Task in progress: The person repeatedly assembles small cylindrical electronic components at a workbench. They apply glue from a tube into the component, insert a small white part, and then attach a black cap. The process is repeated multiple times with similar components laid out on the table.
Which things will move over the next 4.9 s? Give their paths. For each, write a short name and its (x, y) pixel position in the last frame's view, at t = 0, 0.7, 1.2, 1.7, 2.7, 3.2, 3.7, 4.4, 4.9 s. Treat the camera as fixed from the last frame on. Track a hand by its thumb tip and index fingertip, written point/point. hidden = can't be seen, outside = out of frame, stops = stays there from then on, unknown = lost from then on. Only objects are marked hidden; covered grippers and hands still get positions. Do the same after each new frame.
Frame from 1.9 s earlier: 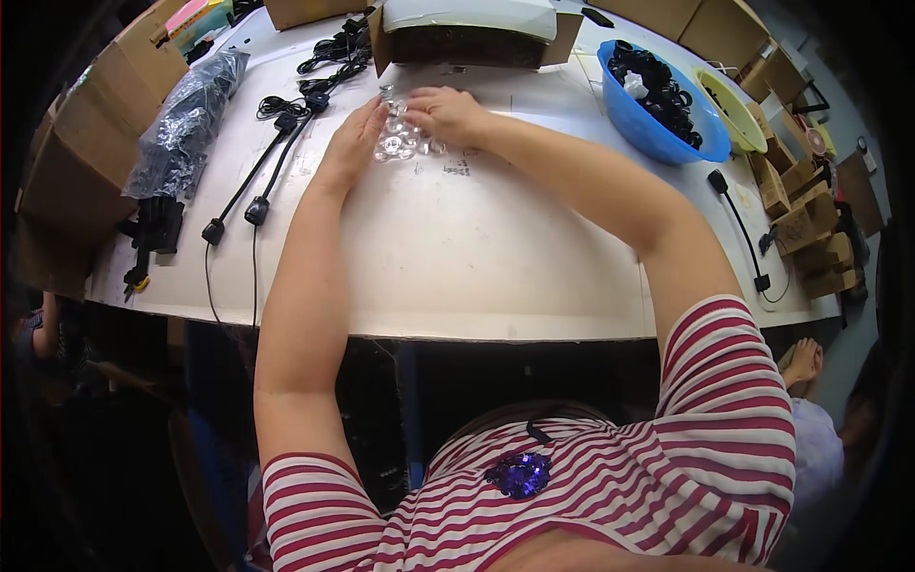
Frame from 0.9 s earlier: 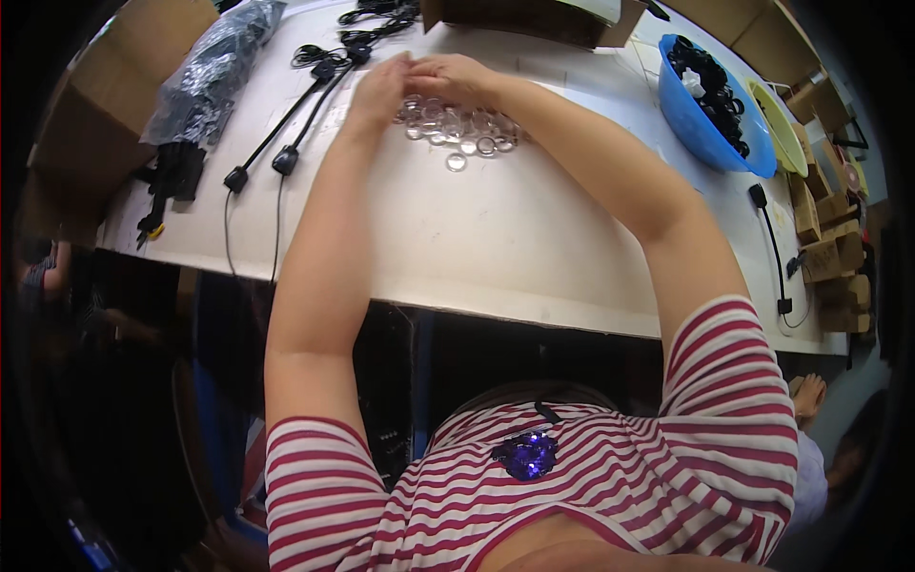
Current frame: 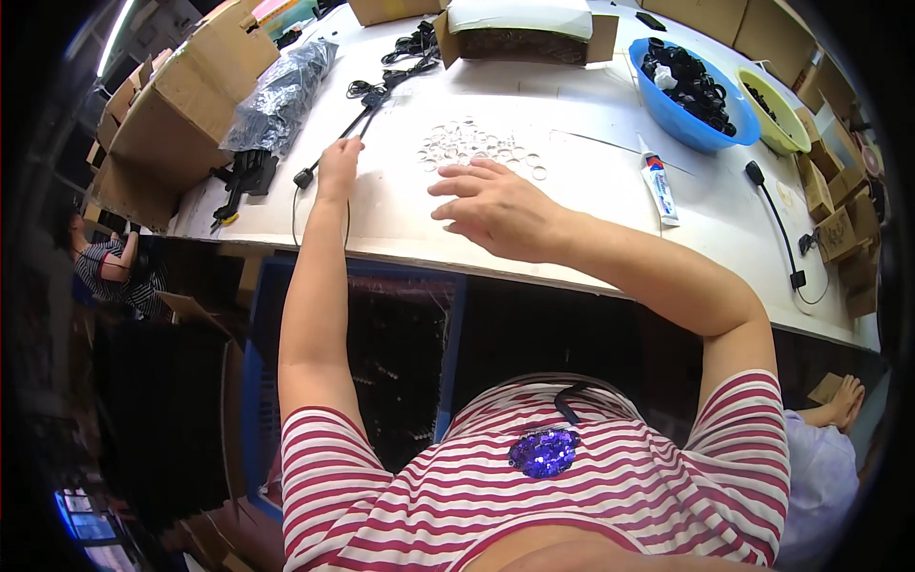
black gooseneck lamp with cord: (366, 123) (399, 227) (517, 315) (540, 301) (428, 242) (582, 354) (558, 340) (592, 348) (604, 366)
left hand: (361, 138)/(359, 146) (307, 264)/(319, 263) (421, 315)/(455, 260) (496, 288)/(509, 230) (416, 319)/(429, 238) (601, 375)/(612, 345) (562, 346)/(550, 301) (561, 321)/(558, 314) (571, 339)/(570, 333)
right hand: (457, 225)/(446, 214) (516, 259)/(504, 184) (568, 345)/(567, 341) (570, 344)/(565, 333) (572, 352)/(572, 348) (595, 360)/(592, 345) (574, 329)/(568, 328) (586, 327)/(577, 322) (595, 338)/(587, 342)

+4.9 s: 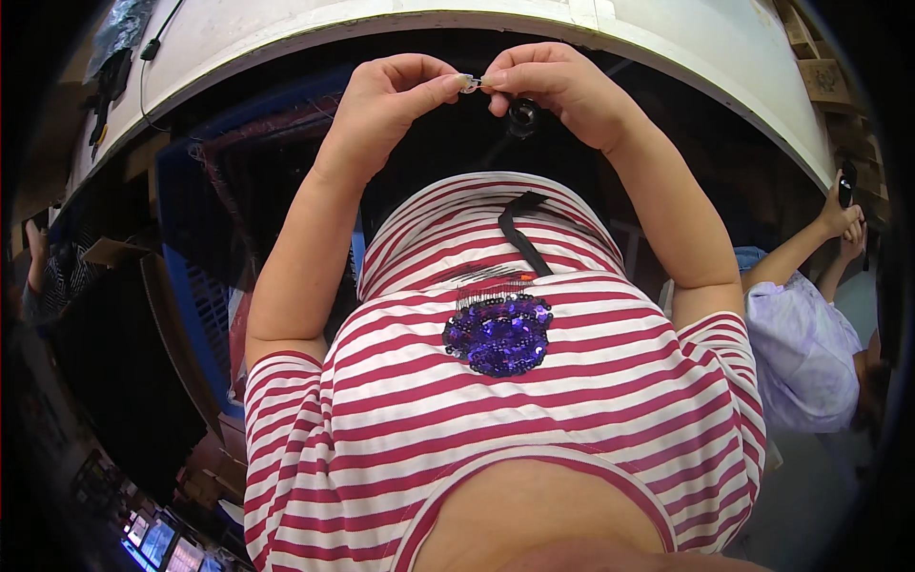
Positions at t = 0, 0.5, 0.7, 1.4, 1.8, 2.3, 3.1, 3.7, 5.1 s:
black gooseneck lamp with cord: (520, 120) (462, 81) (450, 76) (469, 88) (466, 76) (483, 91) (399, 71) (405, 52) (433, 77)
white glue tube: outside outside outside outside outside outside outside (510, 47) (521, 105)
left hand: (459, 84)/(461, 82) (449, 76)/(454, 78) (435, 68)/(441, 70) (457, 79)/(457, 80) (451, 61)/(454, 69) (464, 84)/(452, 53) (430, 72)/(427, 77) (448, 59)/(448, 46) (485, 91)/(465, 52)
right hand: (496, 79)/(488, 91) (481, 77)/(477, 77) (467, 75)/(463, 64) (488, 83)/(485, 72) (482, 86)/(483, 73) (478, 64)/(472, 63) outside (493, 2)/(499, 10) (502, 67)/(508, 79)

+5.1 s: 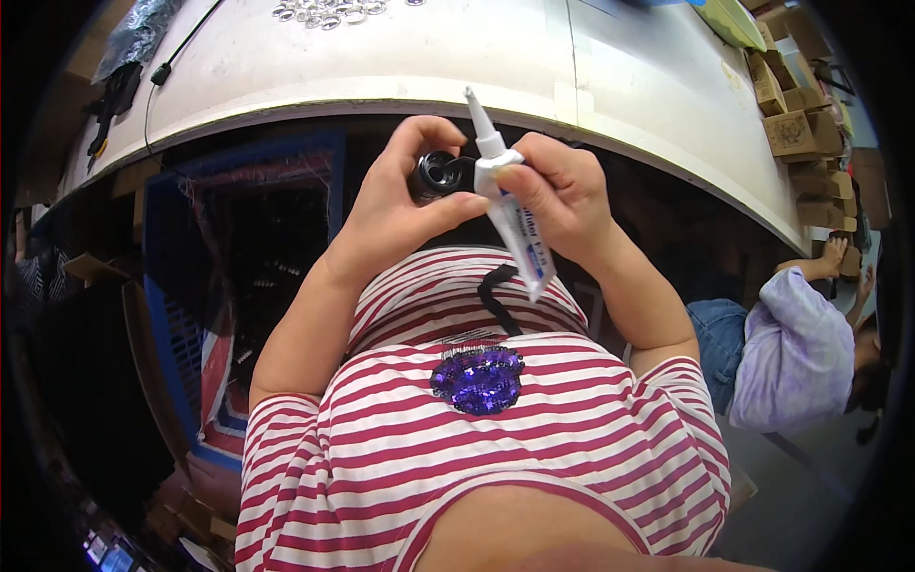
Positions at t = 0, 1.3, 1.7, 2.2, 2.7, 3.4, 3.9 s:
black gooseneck lamp with cord: (436, 174) (427, 189) (439, 195) (437, 190) (437, 187) (429, 140) (441, 139)
white glue tube: (512, 212) (533, 279) (546, 244) (554, 262) (547, 285) (585, 80) (565, 36)
left hand: (481, 194)/(465, 151) (451, 208)/(441, 189) (458, 210)/(451, 185) (462, 208)/(453, 184) (466, 210)/(456, 187) (438, 168)/(452, 135) (444, 164)/(466, 116)
right hand: (499, 175)/(501, 182) (466, 232)/(497, 248) (476, 205)/(496, 234) (476, 209)/(512, 240) (496, 236)/(527, 243) (583, 35)/(576, 53) (560, 2)/(569, 14)

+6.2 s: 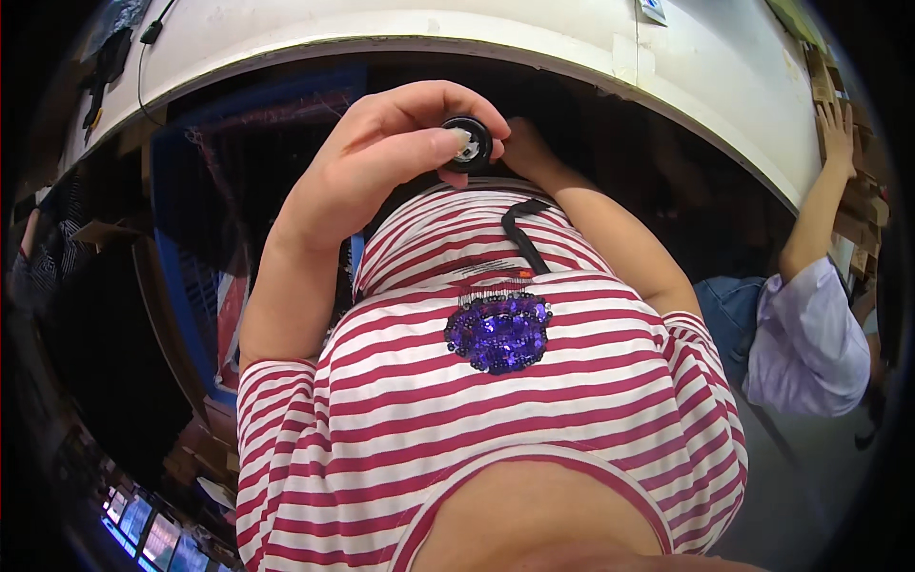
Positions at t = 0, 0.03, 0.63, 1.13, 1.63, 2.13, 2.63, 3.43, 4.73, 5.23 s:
black gooseneck lamp with cord: (466, 144) (468, 147) (468, 129) (409, 95) (379, 45) (471, 49) (423, 52) (416, 76) (457, 66) (469, 90)
small clear lens: outside outside outside outside outside (478, 31) (424, 49) (416, 70) (462, 55) hidden
black ring cap: hidden hidden hidden hidden hidden hidden hidden hidden (498, 35) (499, 72)
left hand: (458, 146)/(497, 123) (461, 151)/(498, 128) (467, 123)/(506, 115) (394, 101)/(430, 59) (378, 65)/(404, 29) (482, 79)/(485, 62) (424, 80)/(454, 66) (420, 104)/(444, 89) (456, 90)/(475, 77) (488, 115)/(493, 93)
right hand: (473, 144)/(468, 143) (474, 144)/(470, 143) (480, 159)/(476, 156) (500, 24)/(502, 16) outside (505, 53)/(476, 19) outside outside (520, 56)/(489, 6) (518, 99)/(502, 48)

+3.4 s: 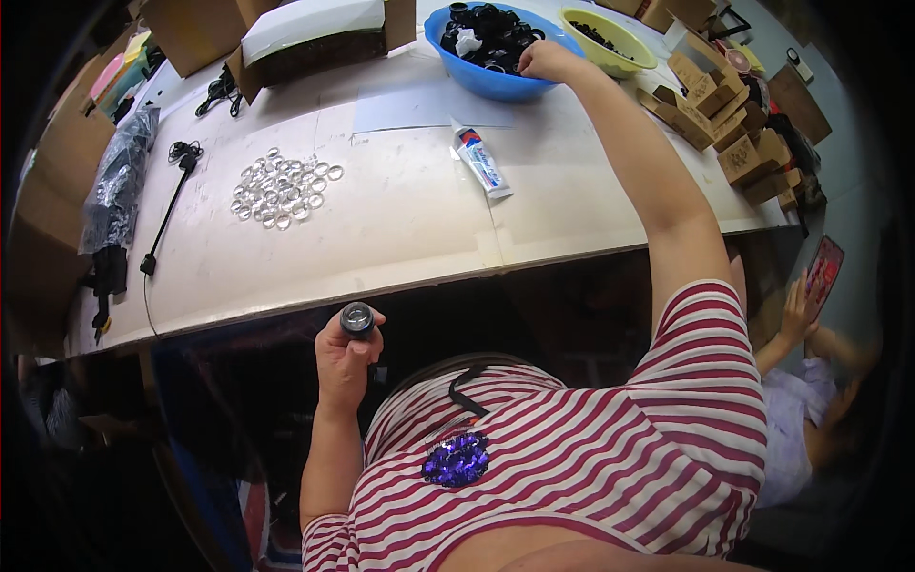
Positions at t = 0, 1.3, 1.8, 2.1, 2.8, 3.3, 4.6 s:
black gooseneck lamp with cord: (357, 320) (365, 323) (380, 341) (381, 348) (393, 352) (402, 342) (448, 318)
small clear lens: (356, 316) (372, 307) hidden hidden hidden hidden hidden
black ring cap: hidden (394, 281) (405, 305) (408, 319) (419, 327) (428, 312) hidden
left hand: (365, 343)/(379, 320) (385, 324)/(396, 305) (412, 333)/(411, 313) (414, 336)/(412, 312) (423, 345)/(424, 320) (430, 339)/(429, 316) (388, 327)/(394, 317)
right hand: (525, 75)/(523, 69) (412, 291)/(382, 262) (423, 318)/(401, 288) (424, 324)/(393, 302) (431, 341)/(399, 313) (437, 337)/(439, 298) (415, 339)/(428, 308)

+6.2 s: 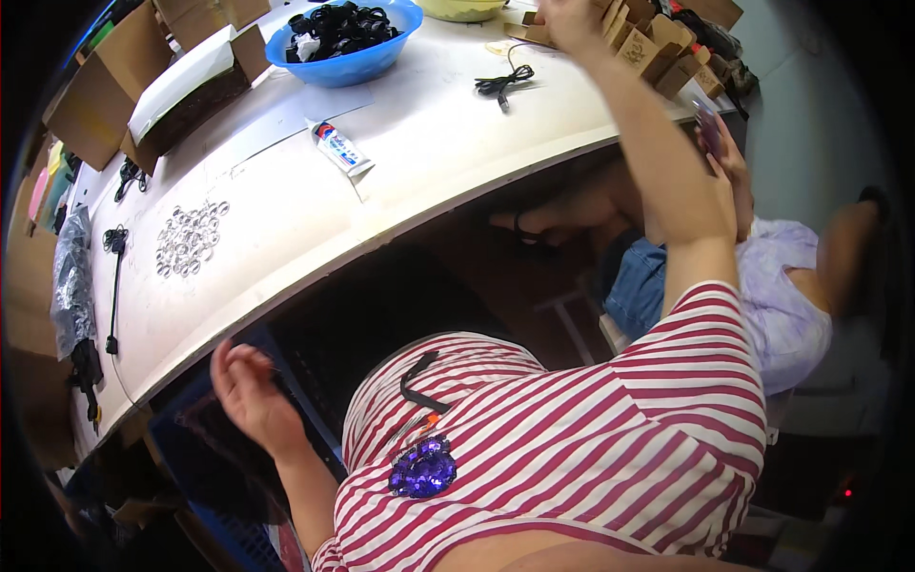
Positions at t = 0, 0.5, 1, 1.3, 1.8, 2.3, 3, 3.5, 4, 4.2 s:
black gooseneck lamp with cord: (508, 71) (498, 78) (546, 86) stops
black gooseneck lamp with cord: (114, 295) (114, 295) (114, 295) (114, 295) (123, 281) (69, 357) (300, 332) (256, 329) (316, 342) (336, 347)
right hand: outside (517, 100)/(507, 86) (480, 83)/(480, 76) (264, 268)/(258, 265) (222, 263)/(221, 266) (200, 246)/(169, 209) (361, 341)/(369, 332) (377, 321)/(371, 309) (321, 340)/(293, 321) (316, 345)/(311, 339)

